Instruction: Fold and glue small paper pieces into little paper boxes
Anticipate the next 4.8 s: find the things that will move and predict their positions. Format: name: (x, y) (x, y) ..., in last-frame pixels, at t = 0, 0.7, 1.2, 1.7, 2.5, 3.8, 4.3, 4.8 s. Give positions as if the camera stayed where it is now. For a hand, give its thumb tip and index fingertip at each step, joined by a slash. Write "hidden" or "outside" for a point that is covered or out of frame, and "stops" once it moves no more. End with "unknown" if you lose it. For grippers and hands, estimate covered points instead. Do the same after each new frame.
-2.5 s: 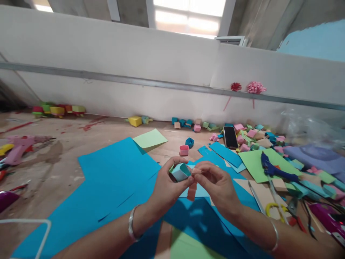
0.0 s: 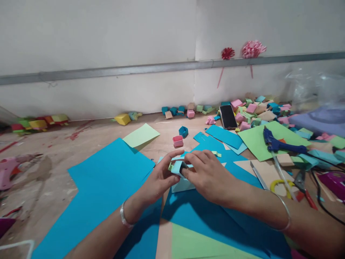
left hand: (183, 178)/(184, 153) (183, 183)/(181, 148) (182, 177)/(182, 158) (185, 177)/(181, 161) (180, 176)/(182, 159) (182, 181)/(184, 165) stops
right hand: (191, 176)/(185, 174) (188, 174)/(186, 175) (193, 177)/(182, 168) (192, 170)/(191, 180) (192, 172)/(184, 175) (198, 179)/(192, 182) (194, 176)/(189, 177) (192, 174)/(191, 178)

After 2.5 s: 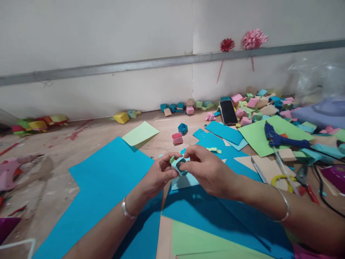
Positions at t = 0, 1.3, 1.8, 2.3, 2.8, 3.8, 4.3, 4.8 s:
left hand: (178, 174)/(181, 156) (180, 179)/(183, 163) (181, 180)/(181, 162) (181, 179)/(182, 163) (177, 175)/(179, 158) (180, 177)/(182, 160) (181, 177)/(182, 161) (178, 173)/(179, 157)
right hand: (190, 169)/(182, 173) (197, 177)/(191, 180) (193, 173)/(188, 175) (191, 172)/(190, 175) (189, 173)/(178, 168) (188, 168)/(185, 170) (190, 170)/(187, 171) (194, 165)/(178, 157)

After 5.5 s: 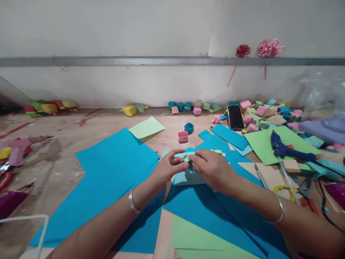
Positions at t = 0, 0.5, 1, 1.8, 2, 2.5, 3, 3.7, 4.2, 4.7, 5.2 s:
light blue paper box with green tabs: (189, 160) (188, 158) (188, 155) (189, 157) (190, 156) (189, 156) (188, 159) (186, 170) (190, 168) (193, 169) (198, 170)
tan accordion-folded paper strip: hidden hidden hidden hidden hidden hidden hidden (196, 165) (204, 156) (209, 182) (214, 188)
left hand: (190, 164)/(186, 152) (189, 162)/(184, 152) (183, 164)/(179, 152) (182, 169)/(180, 155) (182, 169)/(180, 154) (181, 167)/(179, 154) (187, 170)/(182, 147) (190, 180)/(192, 165) (190, 174)/(191, 161) (191, 177)/(192, 162) (193, 179)/(194, 166)
right hand: (197, 163)/(191, 160) (198, 162)/(193, 163) (198, 160)/(192, 158) (198, 164)/(196, 162) (200, 160)/(194, 158) (198, 161)/(192, 160) (196, 161)/(190, 159) (209, 157)/(197, 152) (207, 160)/(209, 138) (200, 169)/(194, 162) (203, 168)/(198, 170)

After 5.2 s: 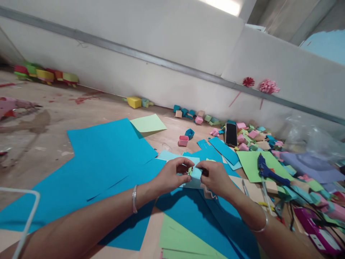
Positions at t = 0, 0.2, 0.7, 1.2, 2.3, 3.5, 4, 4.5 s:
dark blue hot glue gun: (266, 170) (266, 170) (266, 170) (266, 170) (266, 170) hidden (233, 176) (225, 177)
light blue paper box with green tabs: (196, 173) (196, 175) (196, 174) (195, 172) hidden (185, 161) hidden hidden
tan accordion-folded paper strip: (209, 193) (209, 195) (206, 194) (207, 195) (204, 185) (192, 165) (189, 160) (191, 162)
left hand: (191, 181)/(193, 169) (194, 184)/(194, 172) (195, 183)/(193, 171) (194, 182)/(190, 171) (195, 179)/(198, 178) (190, 165)/(191, 165) (189, 159)/(188, 160) (186, 158)/(188, 165)
right hand: (200, 173)/(195, 174) (200, 174)/(195, 174) (201, 175)/(198, 172) (201, 174)/(198, 173) (208, 168)/(202, 163) unknown

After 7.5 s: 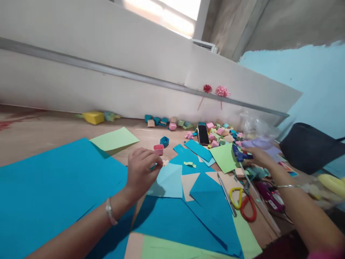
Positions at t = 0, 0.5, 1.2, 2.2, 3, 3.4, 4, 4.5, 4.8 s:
dark blue hot glue gun: (240, 154) (239, 161) stops
light blue paper box with green tabs: (153, 167) (156, 163) (175, 152) hidden hidden hidden hidden hidden hidden
tan accordion-folded paper strip: (164, 163) (161, 149) (167, 143) hidden hidden hidden hidden hidden hidden
pink open paper box: (158, 150) (158, 151) (158, 151) (159, 151) (163, 151) (164, 150) (166, 147) stops
left hand: (160, 162)/(161, 168) (165, 150)/(155, 150) (160, 156)/(158, 149) (162, 156)/(164, 147) (163, 157)/(162, 146) (162, 157)/(163, 149) (165, 154)/(166, 146) (167, 158)/(170, 154) (168, 157)/(170, 153)
right hand: (247, 158)/(243, 152) (162, 152)/(161, 150) (167, 142)/(169, 144) (162, 150)/(162, 151) (162, 150)/(164, 153) (165, 147)/(165, 151) (168, 142)/(167, 146) (170, 141)/(168, 146) (172, 141)/(169, 147)

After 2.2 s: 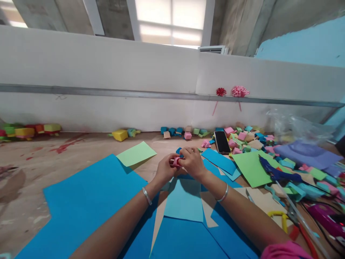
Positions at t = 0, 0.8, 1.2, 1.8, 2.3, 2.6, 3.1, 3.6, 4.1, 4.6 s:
light blue paper box with green tabs: hidden hidden hidden hidden hidden hidden hidden (189, 150) (190, 152) (176, 142)
pink open paper box: (176, 163) (180, 163) (181, 162) (182, 159) (183, 159) (184, 159) (183, 158) (172, 152) (168, 152) (165, 145)
left hand: (179, 169)/(180, 158) (180, 170)/(178, 158) (179, 170)/(180, 161) (181, 167)/(182, 158) (183, 172)/(186, 167) (184, 171)/(186, 167) (187, 165)/(184, 154) (172, 160)/(175, 147) (166, 159)/(168, 141) (166, 153)/(165, 137)
right hand: (178, 161)/(179, 163) (178, 162)/(181, 165) (181, 159)/(182, 163) (184, 153)/(184, 157) (186, 152)/(185, 158) (188, 152)/(185, 159) (186, 156)/(183, 161) (193, 151)/(192, 133) (190, 165)/(182, 134) (175, 147)/(174, 137)

